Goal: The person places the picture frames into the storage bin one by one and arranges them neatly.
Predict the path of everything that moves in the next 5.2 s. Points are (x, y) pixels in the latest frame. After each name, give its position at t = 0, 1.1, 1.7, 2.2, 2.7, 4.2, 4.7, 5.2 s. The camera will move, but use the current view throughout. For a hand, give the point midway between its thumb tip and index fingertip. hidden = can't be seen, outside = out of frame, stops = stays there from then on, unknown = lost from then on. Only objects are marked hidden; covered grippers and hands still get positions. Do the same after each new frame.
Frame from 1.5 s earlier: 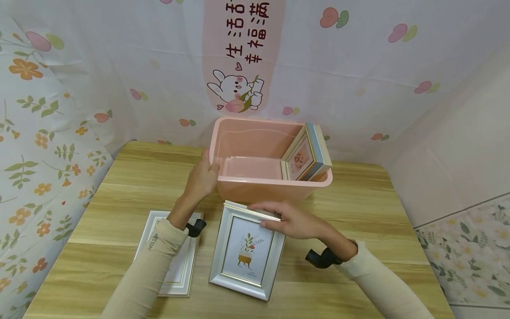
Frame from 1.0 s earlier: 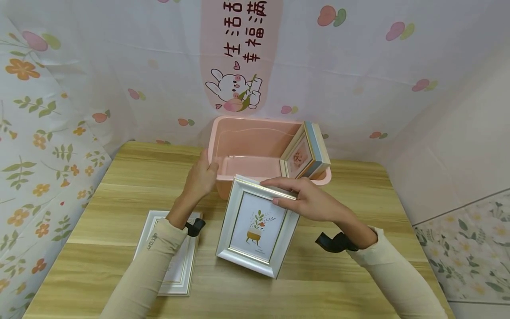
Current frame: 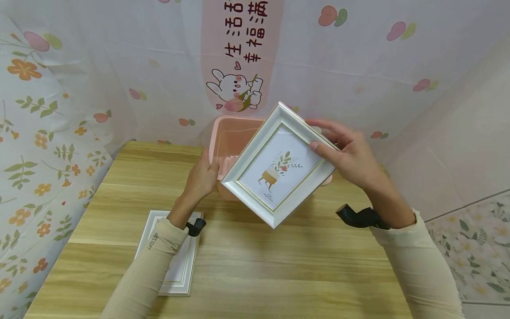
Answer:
white picture frame with potted plant print: (280, 165) (292, 119) (289, 125) (289, 132) (291, 139) (296, 150) (294, 153) (290, 157)
right hand: (312, 134) (329, 101) (322, 107) (318, 113) (314, 119) (310, 134) (305, 140) (301, 143)

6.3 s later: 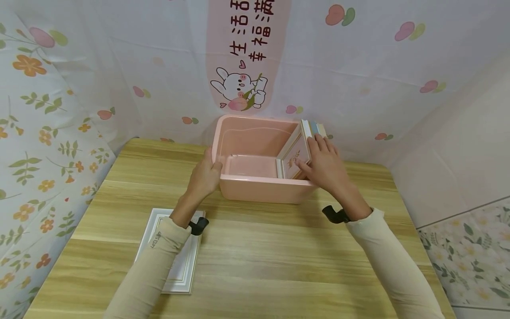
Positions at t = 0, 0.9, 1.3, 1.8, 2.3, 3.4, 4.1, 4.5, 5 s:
white picture frame with pink blossom print: (171, 250) (171, 250) (171, 250) (171, 250) (171, 250) (170, 249) (170, 250) (170, 250) (176, 237)
left hand: (219, 153) (219, 153) (219, 153) (219, 151) (209, 174) (174, 212) (166, 212) (167, 212) (168, 198)
right hand: (306, 151) (321, 158) (325, 159) stops

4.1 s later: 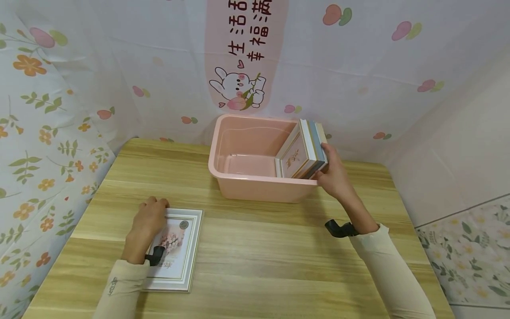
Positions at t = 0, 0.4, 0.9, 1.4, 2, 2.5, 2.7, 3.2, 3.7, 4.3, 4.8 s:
white picture frame with pink blossom print: (169, 248) (169, 248) (175, 235) (181, 213) (183, 202) (181, 203) (181, 203) (181, 203) (186, 200) (191, 171) (206, 138)
left hand: (166, 211) (166, 211) (167, 197) (172, 179) (167, 173) (167, 176) (166, 177) (166, 180) (170, 174) (179, 133) (187, 84)

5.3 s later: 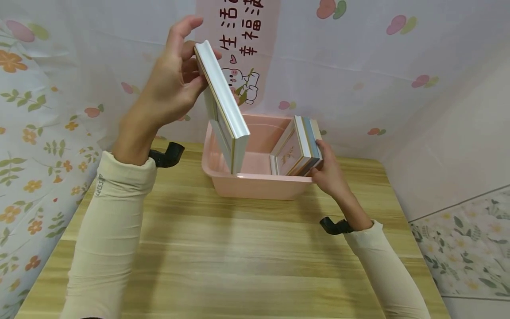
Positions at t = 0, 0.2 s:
white picture frame with pink blossom print: (222, 113) (232, 110)
left hand: (209, 48) (222, 50)

